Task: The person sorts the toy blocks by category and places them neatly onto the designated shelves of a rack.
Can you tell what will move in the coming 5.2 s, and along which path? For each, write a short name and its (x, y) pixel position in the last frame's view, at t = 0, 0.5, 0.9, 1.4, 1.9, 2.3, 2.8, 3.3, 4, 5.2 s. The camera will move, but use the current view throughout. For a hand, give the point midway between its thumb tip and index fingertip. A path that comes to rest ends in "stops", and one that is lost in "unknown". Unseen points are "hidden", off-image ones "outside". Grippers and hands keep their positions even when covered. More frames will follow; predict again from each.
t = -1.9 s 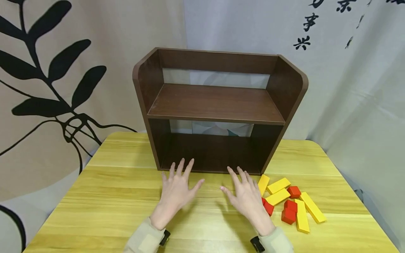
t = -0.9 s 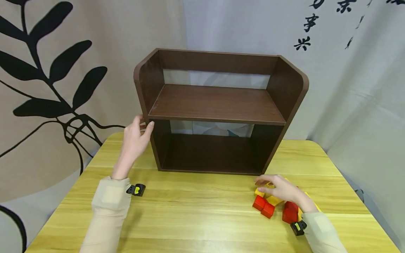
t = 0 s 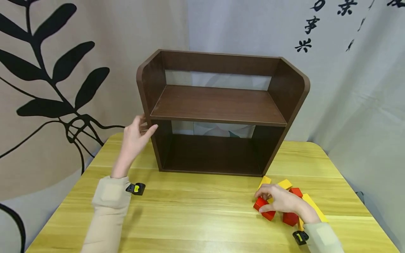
red cube block: (260, 204) (261, 203) (260, 203) (258, 199) (239, 164) (216, 128) (195, 112) (189, 110) (179, 106) (180, 105)
left hand: (149, 121) (150, 133) stops
right hand: (253, 205) (253, 203) (254, 203) (253, 198) (235, 165) (214, 129) (190, 110) (186, 113) (176, 112) (243, 174)

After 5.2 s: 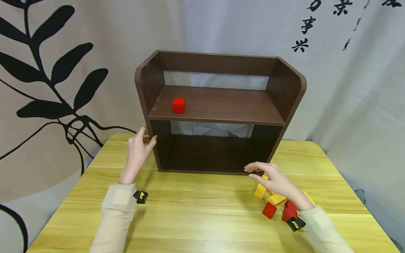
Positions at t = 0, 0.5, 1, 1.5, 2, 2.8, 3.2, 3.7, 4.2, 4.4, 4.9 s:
red cube block: (270, 211) (270, 211) (269, 210) (265, 207) (254, 187) (236, 156) (227, 144) (217, 126) (208, 111) (205, 110) (203, 110)
right hand: (243, 173) (260, 199) (264, 210) (261, 205) (251, 187) (233, 157) (224, 145) (215, 126) (204, 111) (201, 109) (201, 113)

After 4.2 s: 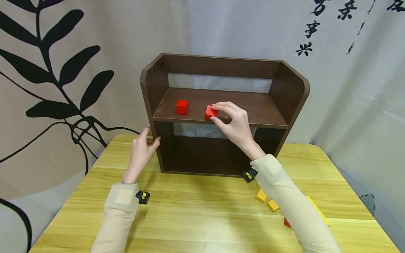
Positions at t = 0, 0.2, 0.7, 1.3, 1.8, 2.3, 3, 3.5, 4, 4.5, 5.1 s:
red cube block: (211, 113) (208, 112) (206, 112) (202, 108) stops
red cube block: (287, 223) (287, 223) (287, 223) (287, 223) (287, 223) (287, 223) (287, 223) (287, 223) (291, 220) (285, 217) (282, 209)
right hand: (207, 113) (204, 111) (204, 115) (199, 115) (198, 115) (208, 133) (246, 168) (273, 198) (282, 214) (280, 215) (277, 210)

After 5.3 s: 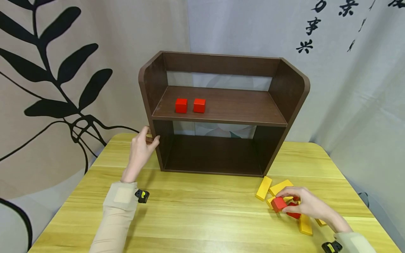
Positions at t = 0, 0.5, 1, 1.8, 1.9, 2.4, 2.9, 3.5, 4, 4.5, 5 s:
red cube block: (278, 204) (270, 189) (260, 164) (237, 125) (234, 121) (226, 112) (224, 112) (220, 109) (217, 106) stops
right hand: (274, 204) (267, 189) (258, 166) (234, 126) (231, 122) (223, 112) (222, 116) (217, 115) (214, 112) (216, 113) (228, 130)

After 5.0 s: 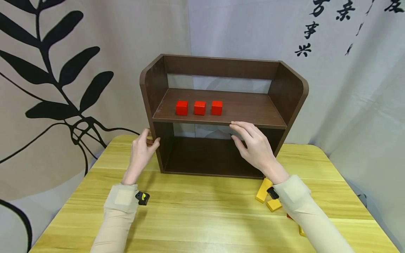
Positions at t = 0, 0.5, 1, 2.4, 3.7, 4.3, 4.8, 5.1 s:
red cube block: (296, 197) (296, 197) (296, 197) (296, 192) (285, 173) (274, 160) (262, 142) (257, 133)
right hand: (227, 132) (253, 151) (276, 178) (289, 192) (279, 173) (270, 161) (257, 143) (252, 134)

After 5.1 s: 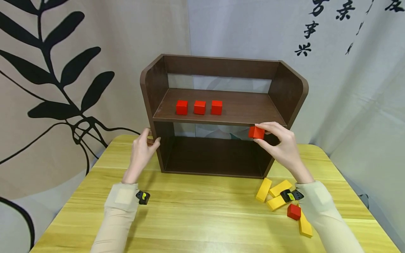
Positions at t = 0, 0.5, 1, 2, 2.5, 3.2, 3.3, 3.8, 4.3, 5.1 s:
red cube block: (256, 133) (249, 119) (244, 115) (233, 110) stops
right hand: (252, 134) (244, 118) (240, 115) (229, 114) (232, 117) (255, 151) (259, 156) (272, 176) (286, 197) (289, 206)

